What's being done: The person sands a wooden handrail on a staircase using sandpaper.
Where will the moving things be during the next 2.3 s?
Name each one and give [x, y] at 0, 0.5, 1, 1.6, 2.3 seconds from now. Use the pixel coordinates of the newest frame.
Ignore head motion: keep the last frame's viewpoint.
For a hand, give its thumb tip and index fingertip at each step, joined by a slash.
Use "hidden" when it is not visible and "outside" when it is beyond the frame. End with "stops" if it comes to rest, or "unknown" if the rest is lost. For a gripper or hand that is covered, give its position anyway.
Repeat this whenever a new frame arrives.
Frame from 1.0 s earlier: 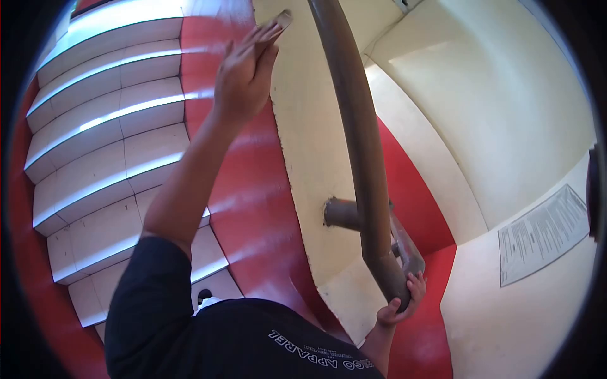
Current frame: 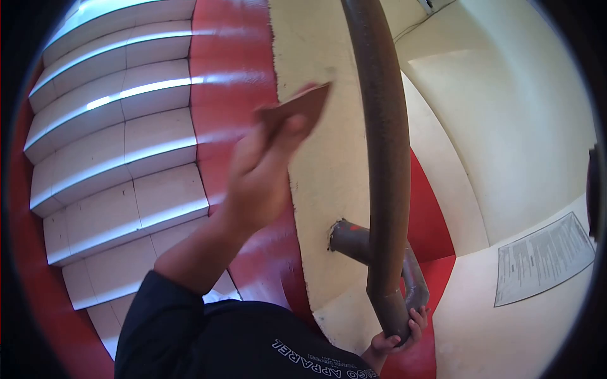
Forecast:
brown sandpaper piece: [296, 110] [345, 103] [361, 161] [358, 110] [349, 110]
left hand: [279, 118]/[294, 100] [353, 105]/[367, 101] [364, 143]/[376, 134] [364, 107]/[364, 95] [340, 85]/[360, 82]
right hand: [397, 336]/[412, 321] [371, 284]/[405, 226] [369, 224]/[405, 165] [372, 226]/[408, 167] [372, 228]/[408, 167]

